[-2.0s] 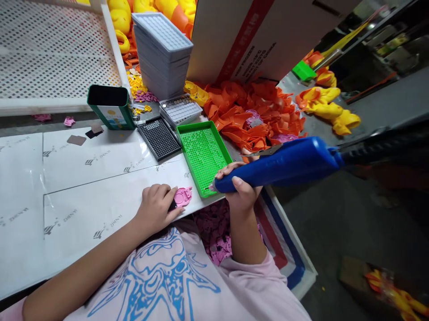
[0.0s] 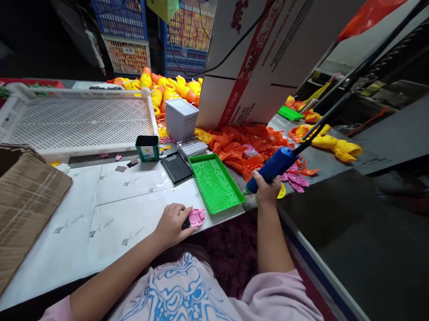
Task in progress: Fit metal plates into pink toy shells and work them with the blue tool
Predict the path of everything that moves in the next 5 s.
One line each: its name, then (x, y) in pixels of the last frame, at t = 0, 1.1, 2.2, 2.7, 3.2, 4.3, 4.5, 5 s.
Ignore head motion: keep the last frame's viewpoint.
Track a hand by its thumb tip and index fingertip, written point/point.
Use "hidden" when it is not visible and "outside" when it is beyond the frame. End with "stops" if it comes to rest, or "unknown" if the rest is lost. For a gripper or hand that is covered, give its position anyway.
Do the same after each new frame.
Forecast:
blue electric screwdriver: (271, 169) (233, 128) stops
pink toy shell: (196, 217) (291, 271) hidden hidden hidden hidden hidden hidden
black perforated screw tray: (176, 167) (176, 167) (180, 164) (177, 169) (176, 175) (172, 180) stops
left hand: (195, 227)/(193, 209) (192, 248)/(198, 230) (187, 180)/(178, 159) (179, 186)/(178, 168) (176, 195)/(179, 179) (176, 184)/(172, 170) (173, 186)/(171, 173) (165, 173)/(166, 167)
right hand: (253, 170)/(260, 172) (306, 281)/(298, 268) (178, 218)/(177, 208) (178, 218)/(175, 209) (178, 219)/(174, 213) stops

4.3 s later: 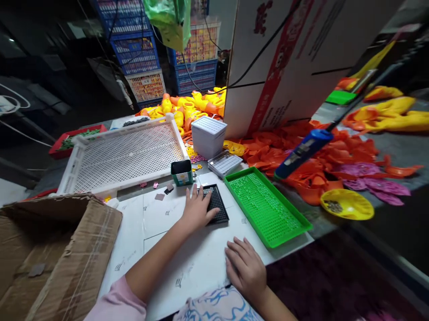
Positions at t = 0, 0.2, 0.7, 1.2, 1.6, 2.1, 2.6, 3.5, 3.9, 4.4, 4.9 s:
black perforated screw tray: (213, 204) (214, 204) (213, 203) (212, 205) (212, 205) (212, 205) (212, 205) (212, 205) (210, 208) (208, 206) (160, 157)
green rectangular tin: (182, 173) (182, 173) (182, 173) (183, 169) (145, 157) (188, 190) (169, 206) (139, 213) (141, 215) (140, 215) (140, 218)
small metal piece: hidden hidden hidden hidden hidden (206, 204) (186, 219) (181, 199) (182, 195) stops
left hand: (220, 209)/(211, 192) (216, 211)/(210, 195) (206, 198)/(205, 190) (187, 178)/(178, 173) (154, 165)/(138, 157) (189, 208)/(172, 185) (174, 221)/(158, 207) (148, 221)/(134, 216) (151, 224)/(137, 216) stops
right hand: (231, 258)/(225, 251) (231, 256)/(225, 250) (232, 256)/(226, 250) (231, 257)/(225, 251) (232, 259)/(225, 253) (210, 216)/(216, 220) (182, 215)/(192, 224) (179, 205)/(184, 202) (199, 199)/(210, 191) (203, 209)/(210, 186) (153, 161)/(162, 144)

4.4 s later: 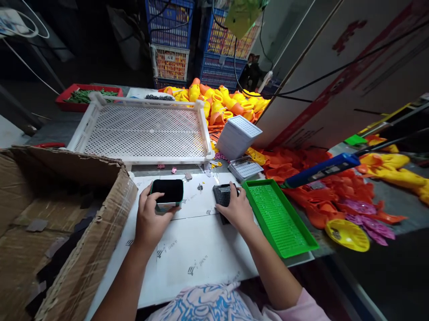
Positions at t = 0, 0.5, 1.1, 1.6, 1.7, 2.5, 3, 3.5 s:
black perforated screw tray: (226, 202) (190, 140) (193, 143) (197, 143) stops
green rectangular tin: (168, 194) (168, 198) (161, 191) (172, 139) (177, 140) (182, 139) stops
left hand: (173, 205)/(164, 195) (171, 205)/(163, 198) (165, 199)/(156, 194) (177, 147)/(168, 137) (180, 146)/(172, 137) (195, 197)/(184, 185) stops
right hand: (220, 204)/(231, 184) (181, 142)/(192, 127) (182, 147)/(193, 137) (230, 250)/(232, 235) (229, 248)/(231, 233) (229, 243)/(232, 226) (230, 241)/(231, 227) (231, 243)/(230, 232)

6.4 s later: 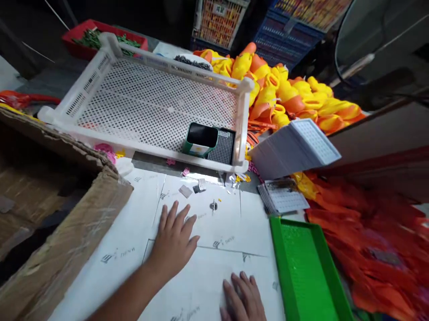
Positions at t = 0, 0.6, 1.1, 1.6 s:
left hand: (196, 234)/(196, 218) (207, 245)/(208, 237) (209, 250)/(210, 236) (207, 255)/(210, 242)

